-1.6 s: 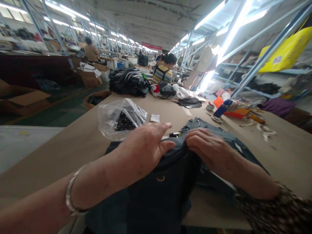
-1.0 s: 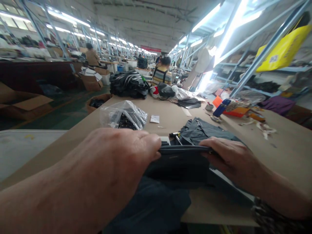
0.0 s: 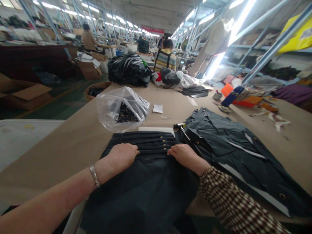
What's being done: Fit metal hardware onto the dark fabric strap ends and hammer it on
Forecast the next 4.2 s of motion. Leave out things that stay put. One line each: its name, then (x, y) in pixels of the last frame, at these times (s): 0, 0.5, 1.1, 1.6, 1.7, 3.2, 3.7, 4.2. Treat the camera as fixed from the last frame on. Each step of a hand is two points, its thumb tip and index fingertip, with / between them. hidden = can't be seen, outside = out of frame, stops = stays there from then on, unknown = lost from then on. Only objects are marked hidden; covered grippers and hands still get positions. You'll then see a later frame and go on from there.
dark fabric bag panel: (144, 192) (150, 167) (150, 167) (150, 167) (150, 167) (150, 167) hidden hidden
dark fabric bag panel: (239, 156) (239, 156) (237, 153) outside (300, 155) outside (147, 196) (151, 191)
left hand: (139, 153)/(134, 155) (159, 175)/(164, 163) (155, 169)/(162, 159) (157, 168)/(162, 159) (173, 168)/(176, 157) (129, 196)/(122, 195) (138, 156)/(134, 158) (149, 161)/(153, 156)
right hand: (169, 152)/(172, 155) (200, 140)/(196, 138) (270, 156)/(265, 156) (304, 136)/(302, 143) (275, 131)/(272, 137) (220, 217)/(209, 193) (173, 151)/(175, 156) (173, 151)/(173, 154)

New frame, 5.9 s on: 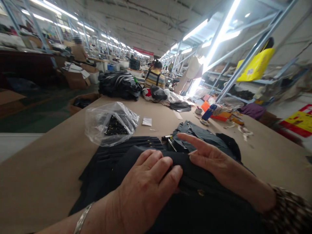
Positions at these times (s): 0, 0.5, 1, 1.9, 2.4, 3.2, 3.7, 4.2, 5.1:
dark fabric bag panel: (185, 192) (147, 214) (137, 204) (140, 186) stops
dark fabric bag panel: hidden (218, 164) (218, 164) (218, 164) (214, 162) (202, 134) (194, 169) (154, 189) (151, 226)
left hand: (174, 182)/(180, 172) (134, 183)/(130, 191) (135, 162)/(129, 164) (138, 177)/(147, 174) (140, 178)/(148, 173) (157, 166)/(160, 165) (172, 155)/(175, 156) (167, 154)/(166, 150) (123, 197)/(113, 210)
right hand: (186, 156)/(175, 138) (175, 187)/(174, 189) (158, 159)/(161, 163) (225, 172)/(219, 170) (207, 158)/(196, 146) (212, 123)/(206, 125) (190, 126)/(183, 128) (180, 168)/(171, 160) (178, 197)/(171, 183)

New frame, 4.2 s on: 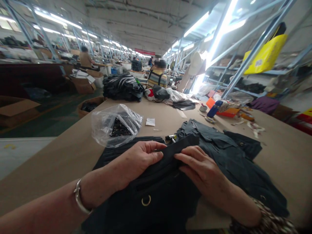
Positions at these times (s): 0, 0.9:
dark fabric bag panel: (156, 189) (152, 224)
left hand: (167, 154)/(168, 150) (126, 197)/(117, 208)
right hand: (182, 167)/(172, 160) (181, 197)/(173, 183)

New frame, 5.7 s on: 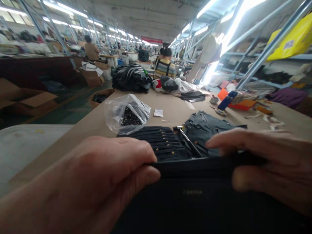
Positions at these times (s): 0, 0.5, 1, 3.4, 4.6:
dark fabric bag panel: hidden (152, 190) (160, 179) (157, 168) (157, 168)
dark fabric bag panel: hidden (235, 153) (235, 153) (231, 153) (170, 202)
right hand: (215, 172)/(203, 157) (177, 156)/(178, 161) (175, 156)/(176, 158) (236, 146)/(227, 147) (196, 175)/(191, 166)

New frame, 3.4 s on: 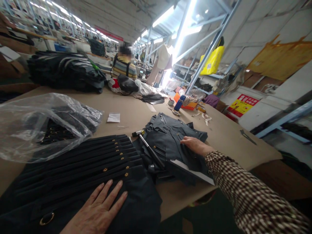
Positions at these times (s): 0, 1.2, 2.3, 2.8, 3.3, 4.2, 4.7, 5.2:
dark fabric bag panel: (183, 150) outside (93, 231) stops
left hand: (104, 232)/(128, 195) outside (100, 215)/(119, 202) (99, 217)/(118, 203) (98, 216)/(119, 202) (100, 216)/(118, 202) (102, 222)/(116, 203) unknown
right hand: (186, 143)/(180, 145) (140, 204)/(135, 191) (157, 172)/(151, 165) (186, 167)/(184, 160) (185, 169)/(181, 163) (186, 167)/(183, 166) (204, 142)/(200, 142) (166, 223)/outside

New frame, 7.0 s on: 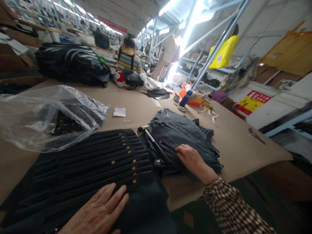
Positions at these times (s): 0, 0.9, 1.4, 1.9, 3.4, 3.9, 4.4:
dark fabric bag panel: (188, 143) (182, 138) outside outside (123, 201) stops
dark fabric bag panel: hidden hidden (186, 142) (186, 142) (186, 142) (191, 133) (197, 122)
right hand: (177, 152)/(176, 153) (197, 126)/(192, 124) unknown

